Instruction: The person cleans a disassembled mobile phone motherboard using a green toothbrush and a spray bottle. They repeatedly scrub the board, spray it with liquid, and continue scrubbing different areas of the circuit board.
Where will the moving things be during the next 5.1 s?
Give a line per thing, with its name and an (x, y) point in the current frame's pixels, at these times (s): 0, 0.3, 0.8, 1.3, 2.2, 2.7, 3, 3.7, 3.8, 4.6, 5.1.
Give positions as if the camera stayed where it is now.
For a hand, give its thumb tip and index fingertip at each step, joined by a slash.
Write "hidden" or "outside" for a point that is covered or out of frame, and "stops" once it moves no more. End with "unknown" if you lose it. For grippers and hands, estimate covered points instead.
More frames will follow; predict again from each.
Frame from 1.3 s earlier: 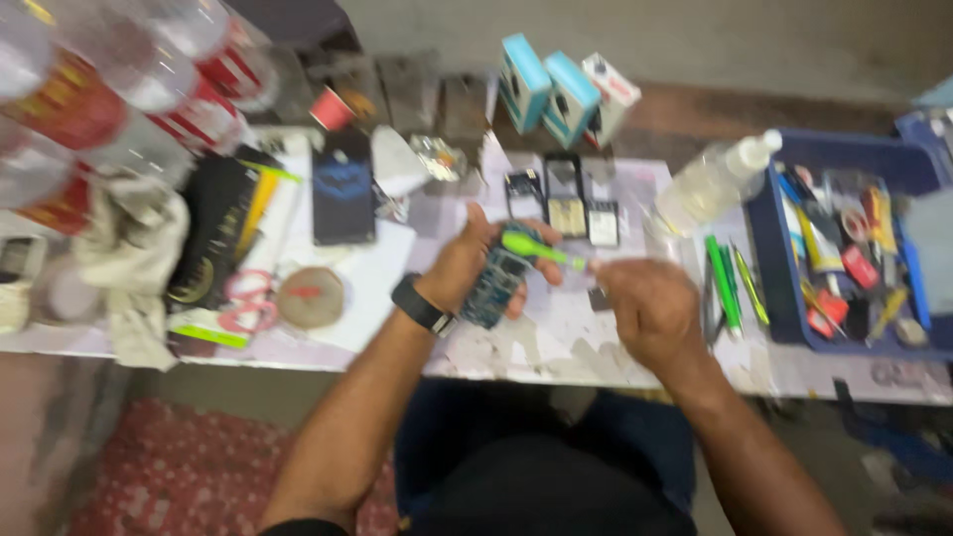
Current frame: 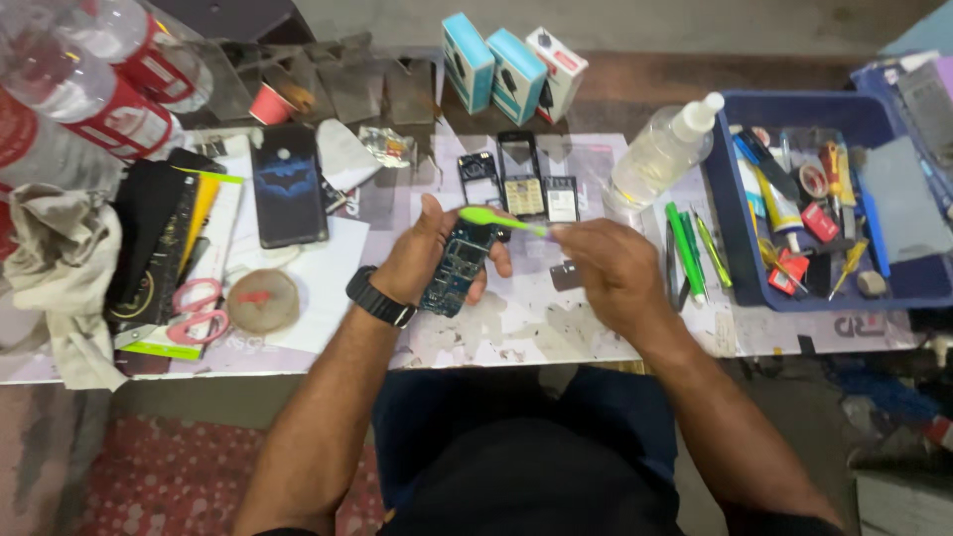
green toothbrush: (524, 226) (523, 219) (536, 227) (532, 257) (511, 273) (513, 246) (508, 245) (510, 252) (487, 278) (487, 249) (513, 260)
left hand: (421, 198)/(506, 224) (422, 194)/(509, 225) (420, 197)/(506, 227) (409, 188)/(500, 218) (413, 188)/(501, 223) (410, 190)/(505, 222) (410, 186)/(507, 219) (396, 184)/(498, 209) (401, 183)/(500, 211) stops
right hand: (572, 245)/(559, 227) (569, 246)/(557, 225) (575, 249)/(564, 235) (585, 262)/(570, 252) (565, 284)/(546, 272) (559, 264)/(542, 261) (551, 267)/(533, 256) (548, 279)/(533, 262) (544, 285)/(528, 272) (535, 270)/(527, 251) (560, 271)/(548, 254)

